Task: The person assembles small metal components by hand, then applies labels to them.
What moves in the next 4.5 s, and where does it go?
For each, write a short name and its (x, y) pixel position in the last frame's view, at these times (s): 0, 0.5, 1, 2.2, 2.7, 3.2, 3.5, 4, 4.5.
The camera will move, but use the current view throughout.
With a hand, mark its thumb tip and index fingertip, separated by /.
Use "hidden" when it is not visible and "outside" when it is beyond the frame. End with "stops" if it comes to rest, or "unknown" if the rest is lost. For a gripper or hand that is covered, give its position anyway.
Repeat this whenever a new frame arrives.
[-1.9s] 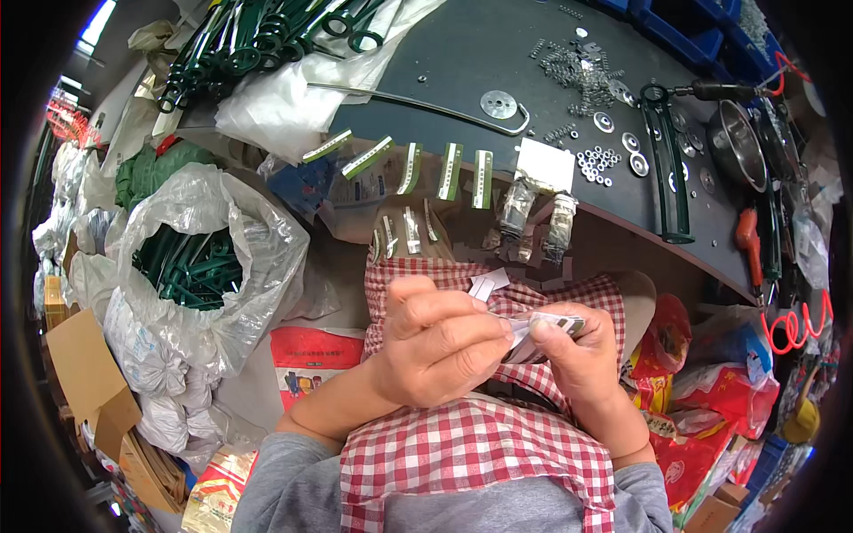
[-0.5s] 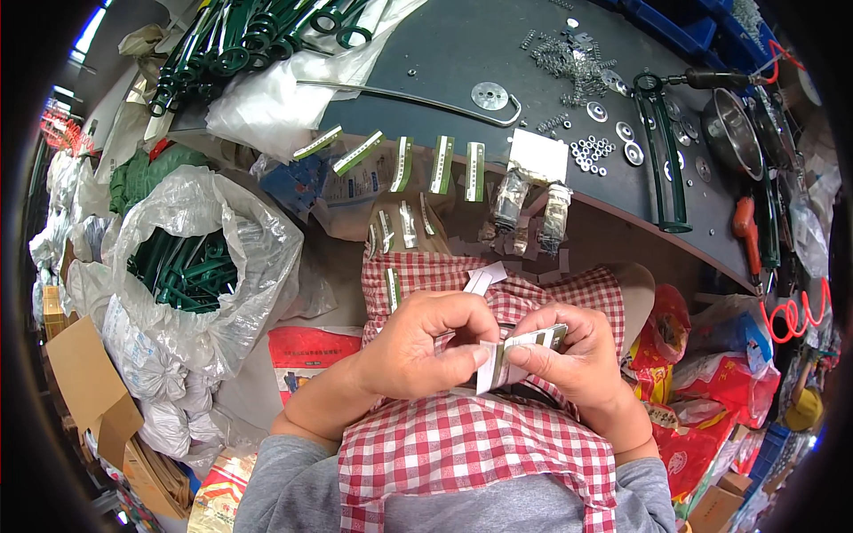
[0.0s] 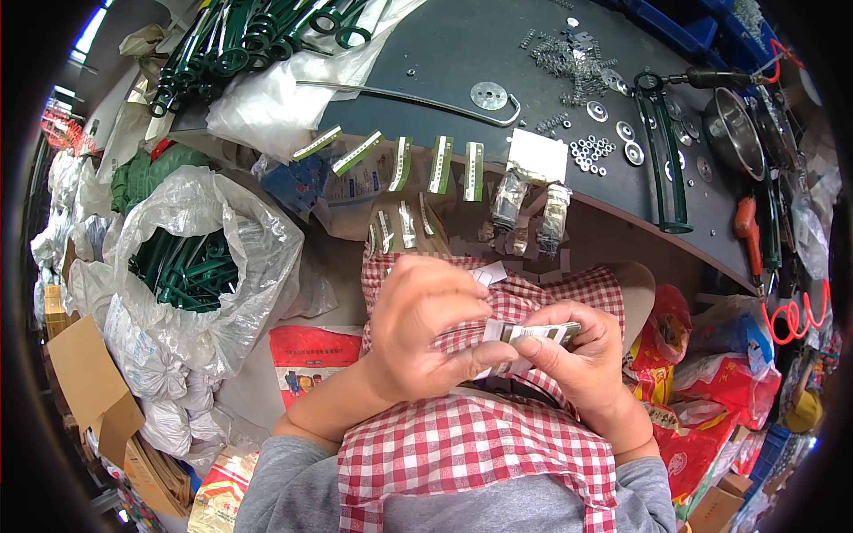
stack of green and white labels: (546, 334) (536, 327) (518, 322) (524, 319) (531, 335) (559, 334) (555, 337) (565, 340) (558, 347)
green and white label: (504, 333) (487, 323) (470, 328) (375, 288) stops
green and white label: hidden hidden hidden hidden hidden (518, 346) (514, 351) (516, 328) (511, 328)
left hand: (512, 351)/(483, 329) (480, 349)/(488, 347) (467, 350)/(466, 339) (441, 314)/(438, 297) (496, 342)/(495, 327) (493, 364)/(499, 351) (490, 369)/(494, 359) (504, 343)/(484, 317) (495, 344)/(494, 322)
right hand: (522, 345)/(518, 331) (514, 329)/(503, 325) (498, 316)/(488, 318) (489, 338)/(489, 330) (493, 357)/(501, 328) (524, 353)/(505, 354) (522, 355)/(502, 360) (519, 349)/(505, 342) (507, 354)/(499, 337)

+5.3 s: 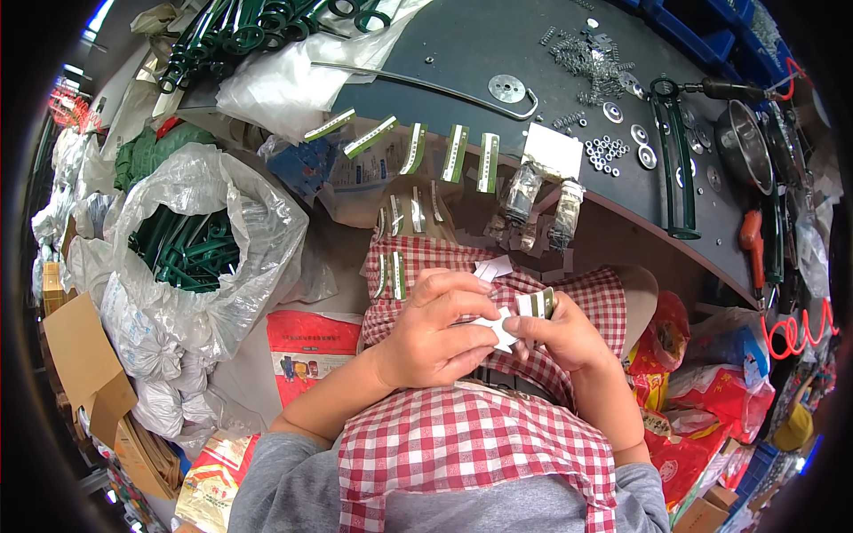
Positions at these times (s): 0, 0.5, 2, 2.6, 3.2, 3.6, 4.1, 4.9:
stack of green and white labels: (536, 305) (570, 286) (564, 340) (577, 327) (582, 279) (557, 280) (544, 322) (580, 334)
green and white label: (490, 324) (419, 281) (433, 275) stops
green and white label: hidden hidden (532, 346) (492, 314) (451, 256) (440, 267) (455, 258) (455, 258)
left hand: (485, 344)/(486, 336) (420, 266)/(415, 257) (513, 357)/(503, 342) (486, 333)/(494, 316) (430, 266)/(428, 245) (442, 260)/(440, 247) (518, 326)/(520, 310) (511, 355)/(510, 344)
right hand: (510, 325)/(509, 330) (550, 291)/(557, 285) (532, 352)/(514, 348) (550, 324)/(528, 316) (565, 285)/(573, 278) (535, 284)/(546, 281) (510, 334)/(518, 329) (543, 344)/(528, 345)

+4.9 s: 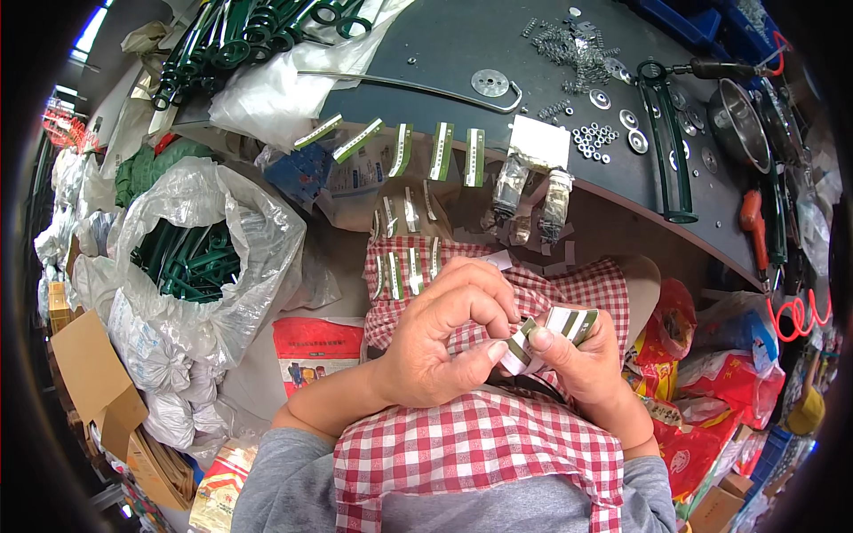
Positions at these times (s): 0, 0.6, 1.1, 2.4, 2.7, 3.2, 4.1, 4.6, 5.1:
stack of green and white labels: (570, 324) (571, 325) (567, 287) (547, 290) (539, 314) (576, 308) (563, 335) (559, 348) (554, 343)
green and white label: (521, 341) (517, 331) (492, 309) hidden (450, 242) stops
green and white label: hidden hidden hidden hidden hidden (528, 318) (518, 351) (509, 344) (508, 361)
left hand: (499, 348)/(497, 337) (516, 355)/(505, 313) (480, 304)/(495, 287) (480, 264)/(479, 236) (520, 313)/(528, 290) (507, 329)/(513, 314) (492, 361)/(492, 350) (503, 348)/(499, 331) (484, 363)/(484, 353)
right hand: (532, 335)/(517, 337) (532, 328)/(517, 329) (544, 278)/(517, 287) (518, 303)/(524, 295) (502, 325)/(505, 312) (538, 317)/(523, 316) (525, 349)/(519, 352) (520, 359)/(515, 351) (516, 360)/(510, 357)

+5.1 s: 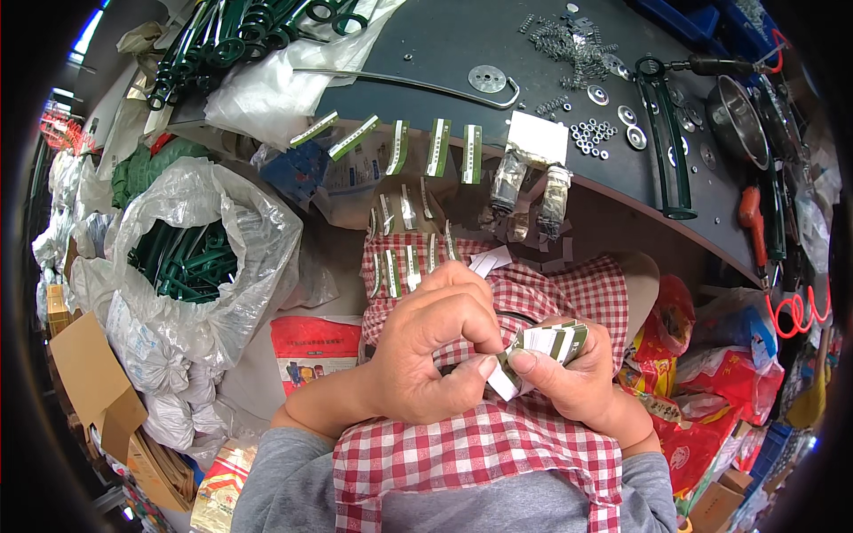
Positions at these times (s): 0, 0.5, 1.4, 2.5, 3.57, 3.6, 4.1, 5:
stack of green and white labels: (554, 341) (568, 340) (568, 263) (521, 297) (537, 348) (538, 348) (547, 344) (578, 261)
green and white label: (509, 360) (487, 320) (385, 322) hidden hidden hidden hidden hidden
green and white label: hidden hidden hidden hidden (492, 355) (493, 356) (500, 331) (405, 344)
left hand: (485, 362)/(484, 352) (518, 351)/(491, 328) (361, 310)/(351, 297) (399, 271)/(397, 253) (476, 367)/(471, 359) (477, 371)/(472, 361) (485, 354)/(478, 326) (410, 309)/(404, 300)
right hand: (517, 359)/(511, 356) (526, 349)/(519, 339) (548, 270)/(542, 278) (492, 314)/(496, 312) (501, 362)/(492, 364) (500, 365)/(493, 366) (504, 349)/(500, 342) (544, 262)/(546, 269)

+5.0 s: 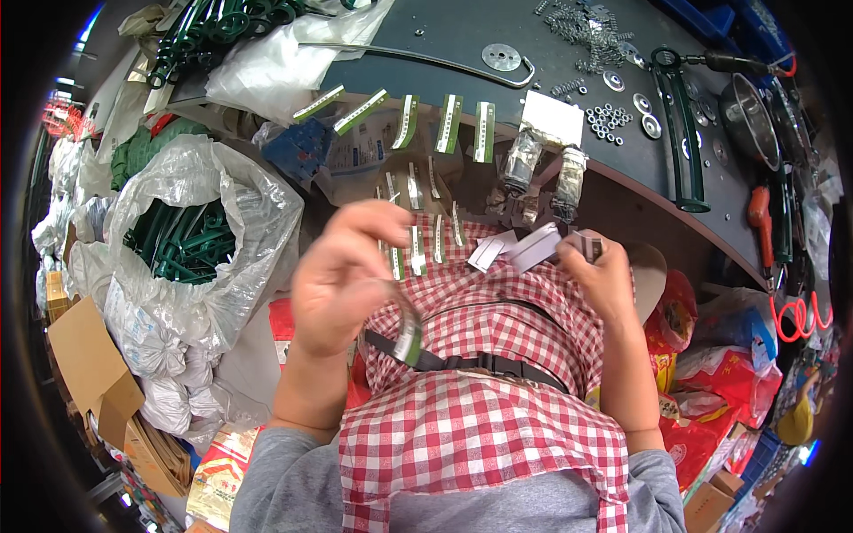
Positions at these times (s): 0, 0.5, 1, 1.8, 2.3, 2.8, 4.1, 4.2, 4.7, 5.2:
stack of green and white labels: (588, 248) (546, 285) (565, 312) (581, 323) (595, 296) (600, 253) (581, 322) (578, 323) (572, 337) (579, 323)
green and white label: (407, 330) (468, 327) hidden hidden hidden (479, 330) stops
green and white label: hidden hidden (525, 306) (514, 312) (512, 302) (515, 341) hidden hidden hidden hidden
green and white label: hidden hidden hidden hidden hidden hidden (543, 345) (539, 345) (538, 325) (539, 317)
left hand: (412, 293)/(406, 283) (477, 318)/(480, 275) (510, 326)/(506, 318) (529, 345)/(508, 309) (498, 324)/(514, 311) (516, 343)/(519, 323) (524, 353)/(526, 340) (523, 355)/(523, 346) (525, 359)/(519, 340) (544, 337)/(529, 311)
right hand: (553, 248)/(554, 254) (519, 303)/(528, 287) (526, 321)/(516, 317) (545, 324)/(517, 323) (564, 296)/(537, 298) (579, 258)/(585, 255) (560, 336)/(535, 343) (558, 337)/(534, 344) (541, 349)/(531, 348) (553, 331)/(533, 330)

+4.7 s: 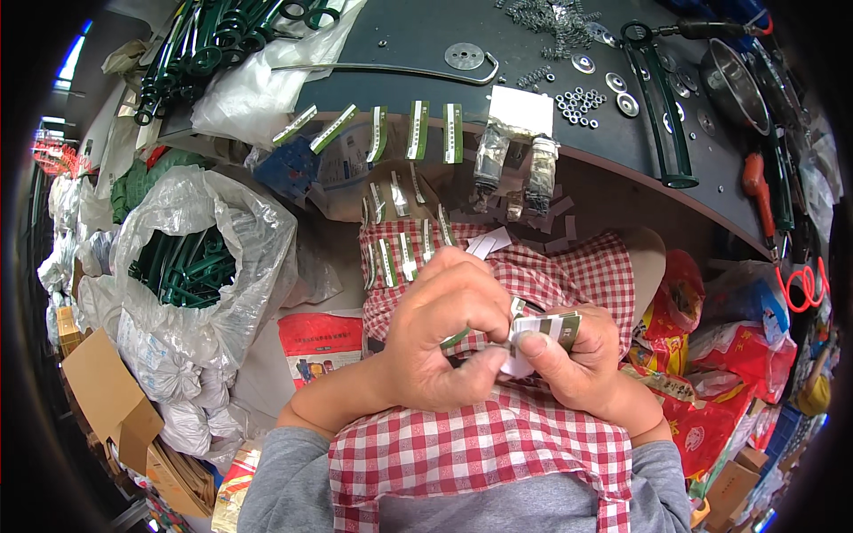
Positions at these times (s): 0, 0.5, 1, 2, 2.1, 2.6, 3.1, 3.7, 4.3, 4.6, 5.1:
stack of green and white labels: (552, 330) (558, 315) (563, 266) (570, 271) (561, 280) (573, 298) (568, 327) (562, 335) (572, 330) (585, 281) (594, 238)
green and white label: (514, 320) (512, 311) (490, 308) (433, 328) hidden hidden hidden hidden hidden hidden (459, 314)
green and white label: hidden hidden hidden hidden hidden (529, 305) (527, 327) (518, 333) (526, 319) (521, 316) hidden
left hand: (503, 355)/(495, 337) (519, 332)/(500, 307) (489, 305)/(487, 292) (449, 305)/(452, 274) (469, 307)/(472, 271) (511, 326)/(509, 312) (503, 343)/(502, 337) (492, 354)/(496, 343) (511, 348)/(511, 321) (513, 317)/(519, 303) (593, 175)/(589, 160)
right hand: (520, 344)/(511, 343) (531, 325)/(512, 325) (552, 274)/(528, 275) (541, 282)/(546, 278) (531, 294)/(533, 295) (534, 320)/(519, 311) (533, 339)/(517, 347) (522, 351)/(513, 354) (527, 338)/(515, 336) (562, 288)/(539, 294) (580, 242)/(580, 246)

